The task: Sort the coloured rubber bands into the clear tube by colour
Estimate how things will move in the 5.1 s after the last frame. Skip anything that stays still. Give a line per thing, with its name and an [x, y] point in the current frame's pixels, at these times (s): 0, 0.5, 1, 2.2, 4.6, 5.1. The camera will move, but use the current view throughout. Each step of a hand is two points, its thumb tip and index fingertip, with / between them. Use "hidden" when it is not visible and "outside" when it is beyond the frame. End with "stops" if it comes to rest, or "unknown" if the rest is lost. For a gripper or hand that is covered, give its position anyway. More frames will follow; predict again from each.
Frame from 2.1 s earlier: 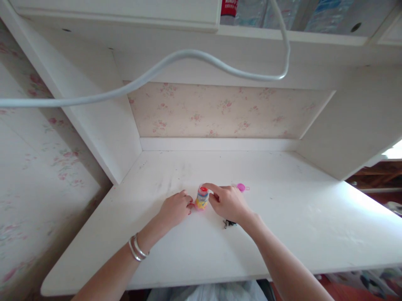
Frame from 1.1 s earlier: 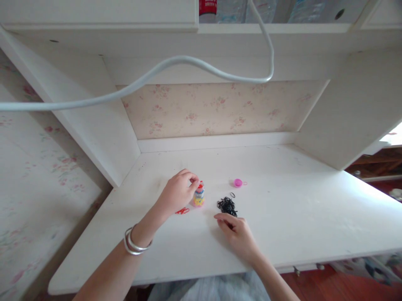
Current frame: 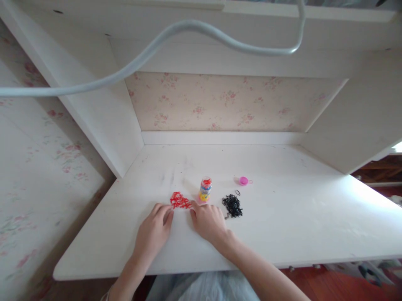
red rubber band: [190, 207] [191, 209] [205, 180] hidden hidden hidden
left hand: [171, 210]/[173, 209] [171, 209]/[173, 210] [168, 208]/[169, 209] [187, 192]/[187, 191] [167, 192]/[176, 186] [178, 208]/[182, 206]
right hand: [194, 212]/[194, 206] [196, 209]/[196, 213] [210, 181]/[207, 184] [217, 216]/[211, 219] unknown

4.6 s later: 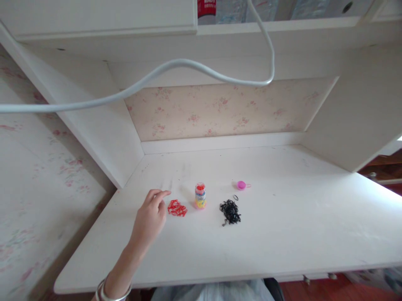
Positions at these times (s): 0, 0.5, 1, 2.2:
left hand: [162, 200]/[170, 194] [174, 217]/[178, 214] [176, 214]/[178, 215] [175, 212]/[179, 209]

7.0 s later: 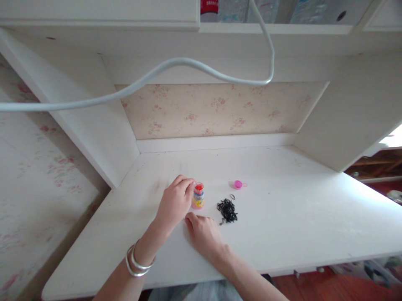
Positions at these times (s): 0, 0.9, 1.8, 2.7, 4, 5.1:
red rubber band: hidden hidden hidden [186, 191] [177, 218] [181, 222]
left hand: [192, 184]/[196, 185] [171, 214]/[175, 212] [163, 212]/[168, 208] [181, 191]/[180, 190] [174, 220]/[173, 219] [177, 224]/[180, 220]
right hand: [189, 221]/[188, 224] [201, 185]/[198, 187] [204, 196]/[197, 188] [184, 219]/[183, 218] [202, 201]/[199, 199] [203, 196]/[197, 189]

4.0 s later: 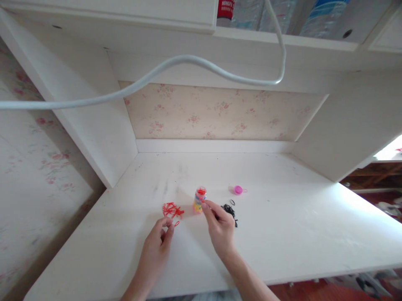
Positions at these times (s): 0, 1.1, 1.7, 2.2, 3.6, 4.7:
red rubber band: [177, 223] [181, 227] [181, 226] [181, 227] [205, 189] hidden
left hand: [173, 226]/[172, 224] [177, 229]/[179, 225] [177, 229]/[179, 225] [177, 229]/[178, 224] [200, 190]/[203, 188] [192, 194]/[204, 190]
right hand: [204, 206]/[200, 205] [205, 201]/[198, 194] [209, 200]/[200, 190] [208, 201]/[198, 190] [229, 201]/[221, 194] [222, 207]/[213, 199]

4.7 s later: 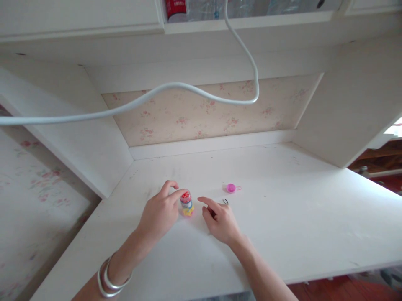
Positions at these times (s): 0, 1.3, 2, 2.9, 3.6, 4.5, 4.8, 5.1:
red rubber band: hidden [176, 223] [172, 220] [173, 214] [182, 193] hidden hidden hidden
left hand: [173, 198]/[187, 193] [157, 234]/[161, 228] [160, 235]/[162, 225] [157, 235]/[161, 232] [157, 234]/[160, 231] [155, 235]/[160, 224] stops
right hand: [207, 209]/[197, 201] [181, 224]/[183, 229] [176, 220]/[175, 226] [175, 218]/[175, 221] [187, 193]/[184, 195] [165, 234]/[161, 224] [165, 229]/[161, 229] [167, 227]/[165, 229]

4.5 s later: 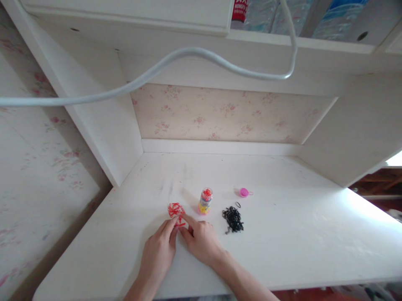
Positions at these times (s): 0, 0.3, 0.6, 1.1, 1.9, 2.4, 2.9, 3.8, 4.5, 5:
red rubber band: [180, 225] [178, 224] [180, 224] [181, 224] [207, 194] [210, 190] [208, 190] hidden hidden hidden
left hand: [175, 228]/[179, 218] [176, 228]/[178, 220] [174, 227]/[178, 219] [178, 227]/[179, 224] [201, 196]/[203, 194] [206, 192]/[208, 189] [201, 194]/[207, 189] [205, 190]/[208, 193] [202, 189]/[207, 189] [187, 223]/[189, 218]
right hand: [184, 228]/[179, 218] [185, 223]/[180, 223] [187, 222]/[183, 223] [191, 222]/[187, 221] [192, 223]/[189, 223] [192, 225]/[191, 226] [192, 225]/[190, 226] [191, 225]/[188, 223] [191, 225]/[188, 223] [191, 220]/[188, 219]

